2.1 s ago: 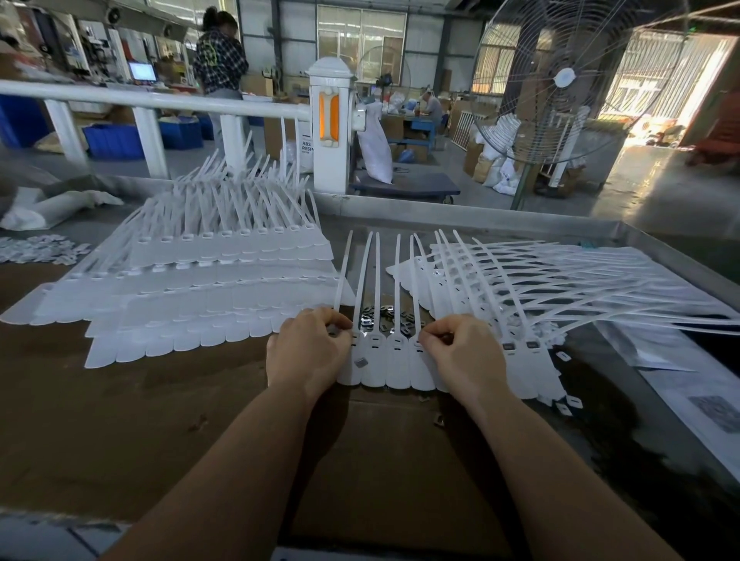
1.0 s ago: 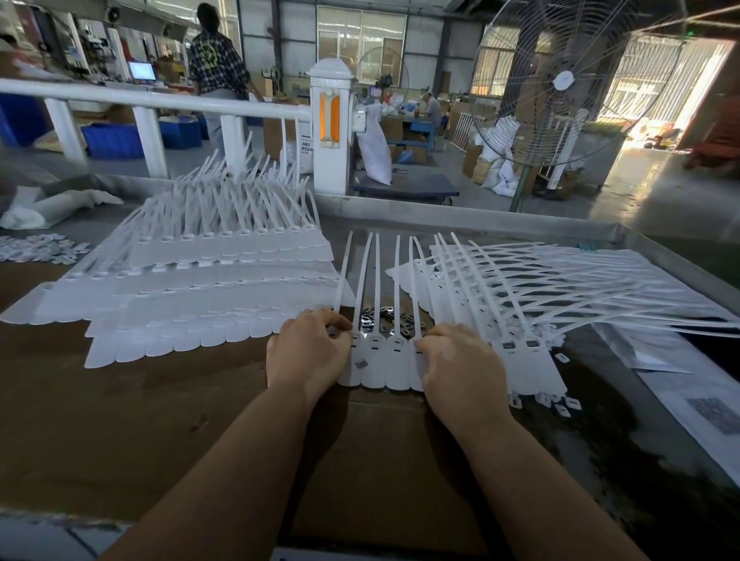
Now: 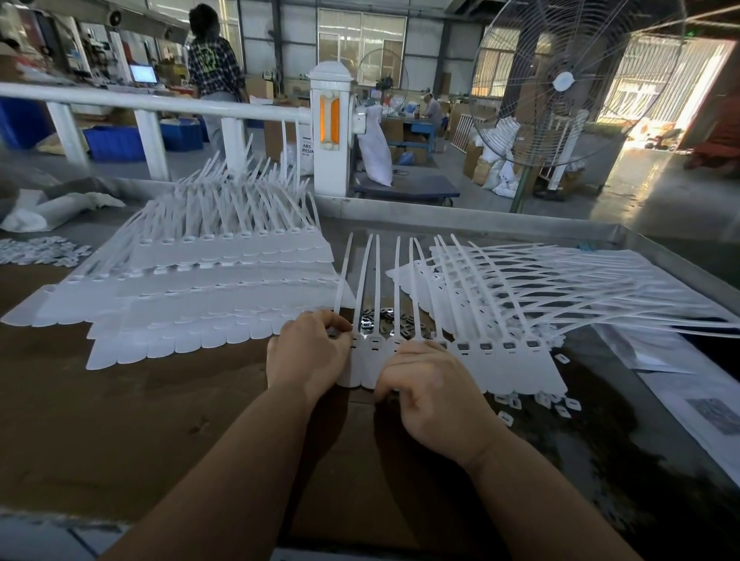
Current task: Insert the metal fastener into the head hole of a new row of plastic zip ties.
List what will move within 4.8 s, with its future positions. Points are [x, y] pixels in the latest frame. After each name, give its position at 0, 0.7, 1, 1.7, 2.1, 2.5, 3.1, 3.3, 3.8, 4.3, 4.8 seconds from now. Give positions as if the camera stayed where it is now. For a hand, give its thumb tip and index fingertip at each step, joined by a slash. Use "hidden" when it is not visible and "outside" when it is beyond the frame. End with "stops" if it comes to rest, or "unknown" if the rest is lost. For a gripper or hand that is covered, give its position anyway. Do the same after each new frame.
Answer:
right hand: [409, 389]/[377, 403] [442, 351]/[425, 341] [497, 381]/[485, 361] [477, 356]/[477, 359] [451, 327]/[445, 325] [453, 339]/[448, 335] [448, 340]/[442, 338] [447, 341]/[441, 338] [445, 341]/[437, 338] [458, 348]/[435, 336] [453, 349]/[440, 343]

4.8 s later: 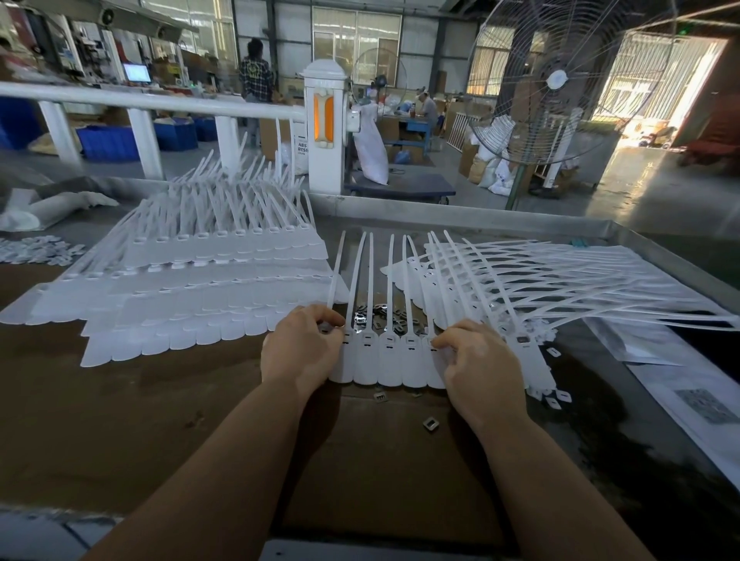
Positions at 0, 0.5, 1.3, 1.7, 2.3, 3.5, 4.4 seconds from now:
small square metal fastener: hidden hidden hidden hidden [489, 390] hidden [458, 337]
right hand: [447, 342]/[434, 337] [453, 359]/[441, 353] [542, 402]/[521, 395] [537, 395]/[514, 389] [499, 393]/[487, 378] [483, 367]/[481, 354] [465, 333]/[460, 329]

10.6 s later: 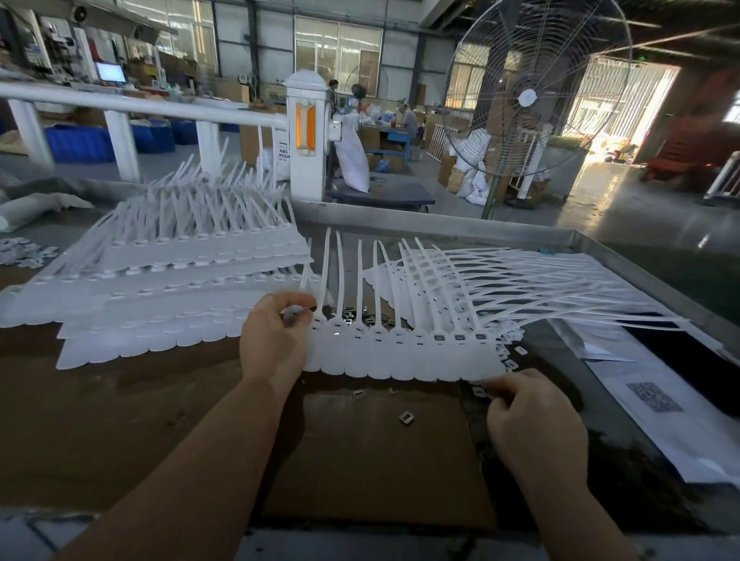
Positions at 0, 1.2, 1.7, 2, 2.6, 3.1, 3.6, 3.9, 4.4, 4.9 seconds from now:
small square metal fastener: [479, 391] [476, 385] [475, 387] [476, 383] [457, 318] [442, 318] [438, 336] hidden hidden hidden
right hand: [500, 393]/[484, 381] [477, 389]/[480, 390] [475, 392]/[481, 394] [477, 402]/[485, 407] [459, 313]/[460, 316] [447, 318]/[444, 316] [447, 328]/[443, 327] [446, 336]/[444, 337] [458, 341]/[443, 338] [454, 337]/[434, 333]

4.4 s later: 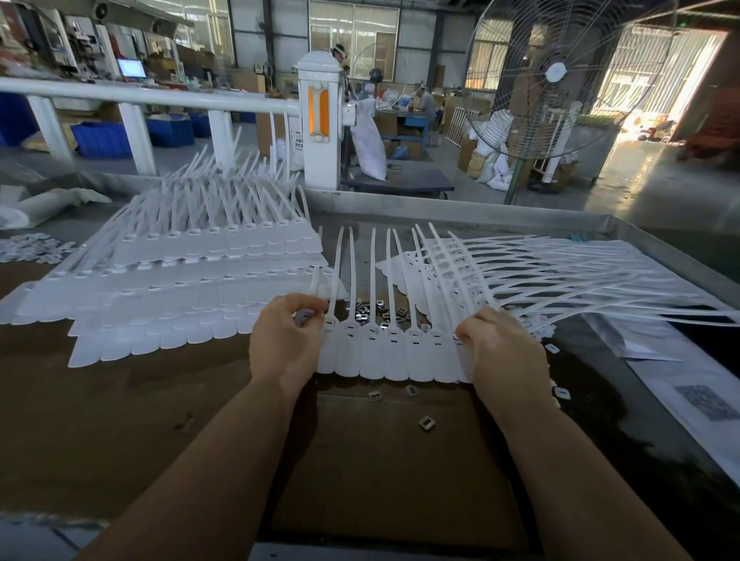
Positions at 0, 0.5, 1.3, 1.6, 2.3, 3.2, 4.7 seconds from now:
small square metal fastener: hidden hidden hidden hidden [523, 338] [530, 318] [497, 318]
right hand: [481, 338]/[464, 335] [476, 334]/[454, 329] [550, 351]/[534, 340] [538, 344]/[521, 339] [546, 347]/[532, 330] [545, 320]/[538, 306] [506, 316]/[500, 314]

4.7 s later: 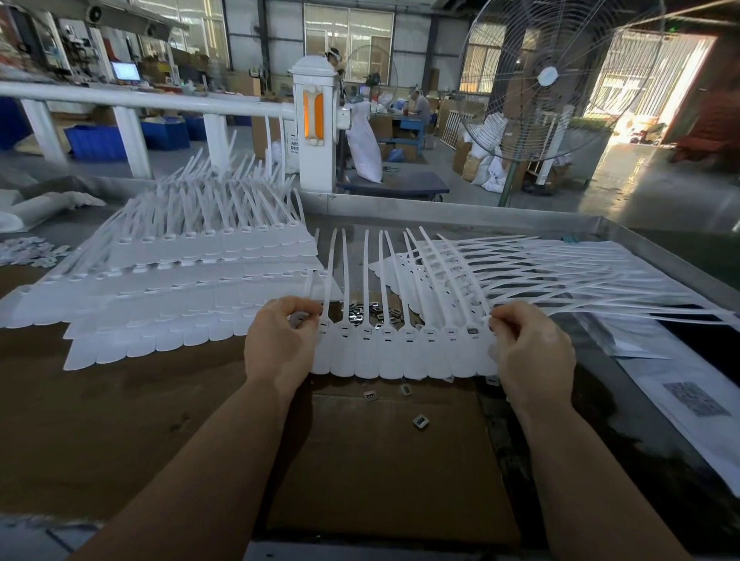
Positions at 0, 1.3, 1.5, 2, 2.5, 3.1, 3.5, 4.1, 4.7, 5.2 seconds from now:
small square metal fastener: [489, 318] [472, 333] [471, 334] [473, 333] [473, 334] hidden hidden [474, 336] hidden hidden
right hand: [498, 316]/[492, 314] [480, 335]/[477, 334] [480, 333]/[477, 331] [483, 330]/[478, 328] [484, 329]/[480, 329] [485, 338]/[477, 335] [494, 331]/[475, 323] [498, 334]/[481, 326] [485, 331]/[470, 335] [487, 334]/[474, 331]

